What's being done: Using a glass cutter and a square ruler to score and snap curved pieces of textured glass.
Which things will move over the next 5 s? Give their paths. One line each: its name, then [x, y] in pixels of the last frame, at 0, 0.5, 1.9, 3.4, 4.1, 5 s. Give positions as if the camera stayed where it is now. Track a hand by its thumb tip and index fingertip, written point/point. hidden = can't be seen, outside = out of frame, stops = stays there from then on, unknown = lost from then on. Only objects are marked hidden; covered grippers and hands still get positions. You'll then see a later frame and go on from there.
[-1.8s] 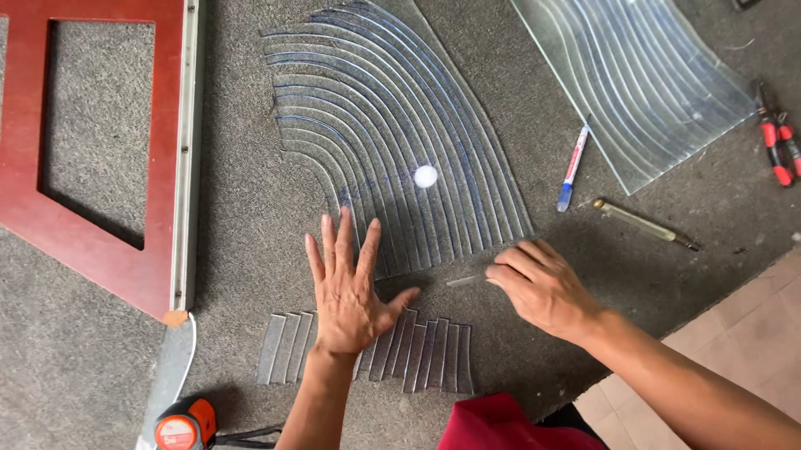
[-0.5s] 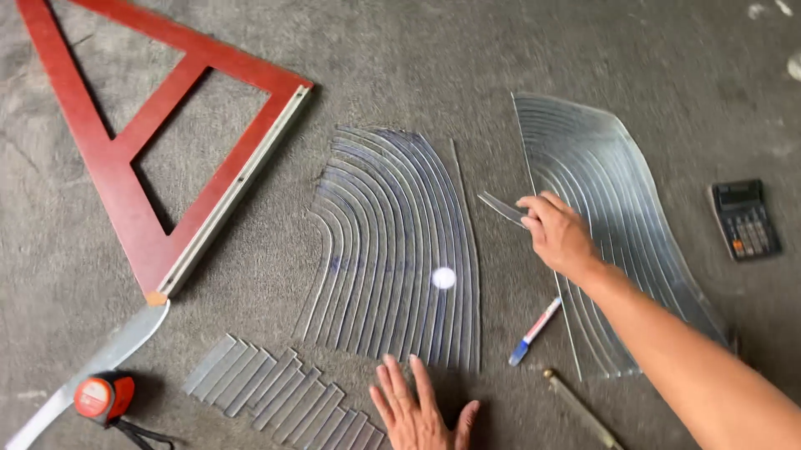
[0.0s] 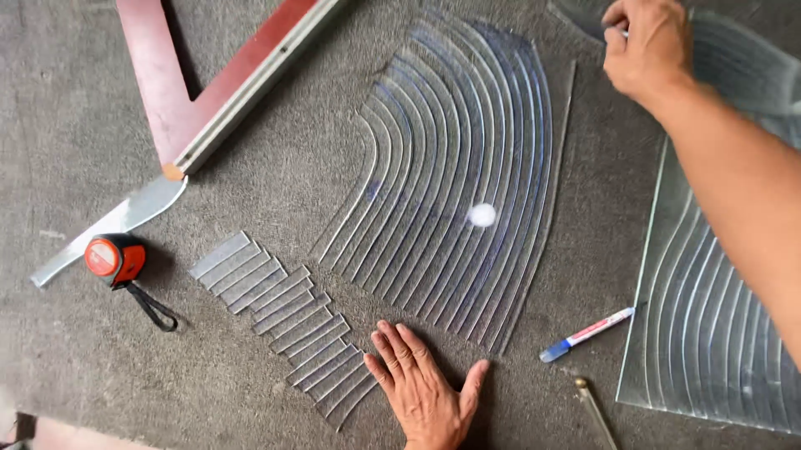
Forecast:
short clear glass strip: [579, 19] hidden [326, 297] [394, 332] [393, 328] [432, 346]
left hand: [484, 362]/[396, 327] [481, 357]/[402, 320] [325, 295]/[337, 300] [392, 330]/[398, 332] [392, 326]/[399, 331] [430, 342]/[437, 350]

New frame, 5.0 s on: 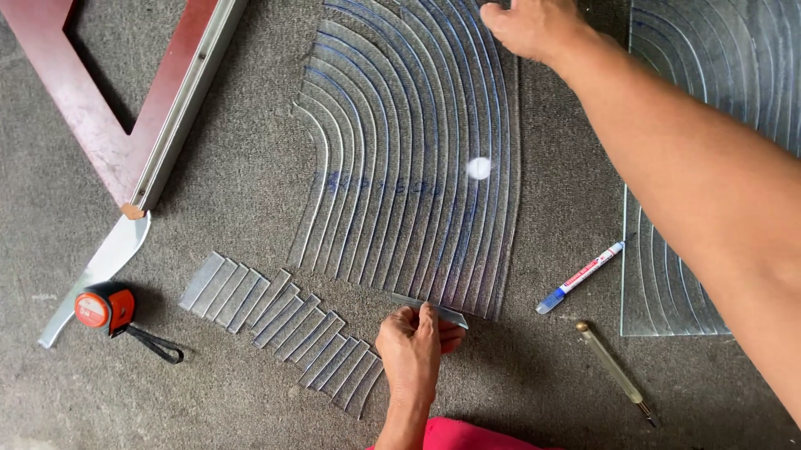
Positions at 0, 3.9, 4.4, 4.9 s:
short clear glass strip: [431, 310] hidden [490, 369] [446, 350]
left hand: [428, 307]/[437, 312] [353, 336]/[313, 299] [333, 320]/[296, 264] [333, 319]/[318, 260]

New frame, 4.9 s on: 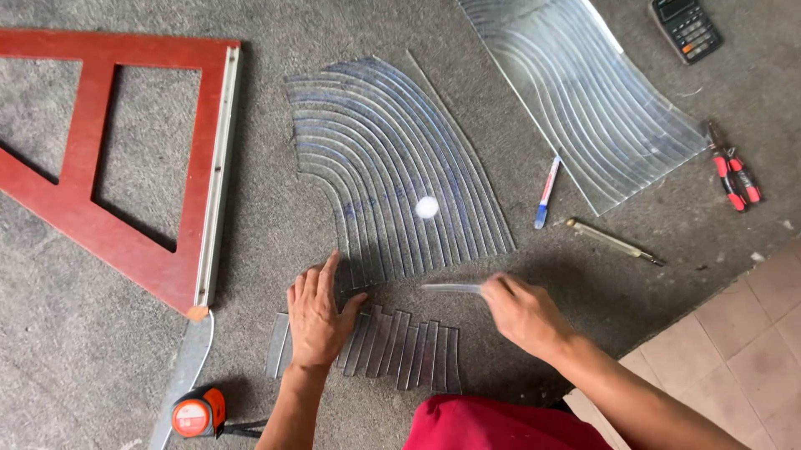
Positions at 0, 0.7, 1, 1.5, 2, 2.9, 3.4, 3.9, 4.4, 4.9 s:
short clear glass strip: [453, 289] [389, 291] [382, 280] [423, 274] [413, 277] [448, 291] [489, 308] [543, 330] stops
brass glass cutter: [615, 243] [615, 243] [615, 243] [615, 243] [615, 243] [615, 243] [615, 243] [632, 249] [741, 215] outside
red-handled pliers: [731, 169] [731, 169] [731, 169] [731, 169] [731, 169] [731, 169] [731, 169] [731, 169] [731, 169] outside
left hand: [364, 297]/[334, 253] [355, 307]/[332, 255] [362, 307]/[337, 258] [370, 289]/[344, 256] [365, 288]/[345, 256] [368, 282]/[320, 243] unknown
right hand: [487, 290]/[489, 294] [430, 282]/[432, 293] [421, 281]/[421, 292] [461, 276]/[462, 279] [452, 275]/[454, 282] [483, 293]/[481, 295] [428, 338]/[431, 342] [622, 266]/[618, 248] [692, 244]/[685, 237] [757, 167]/[759, 122]

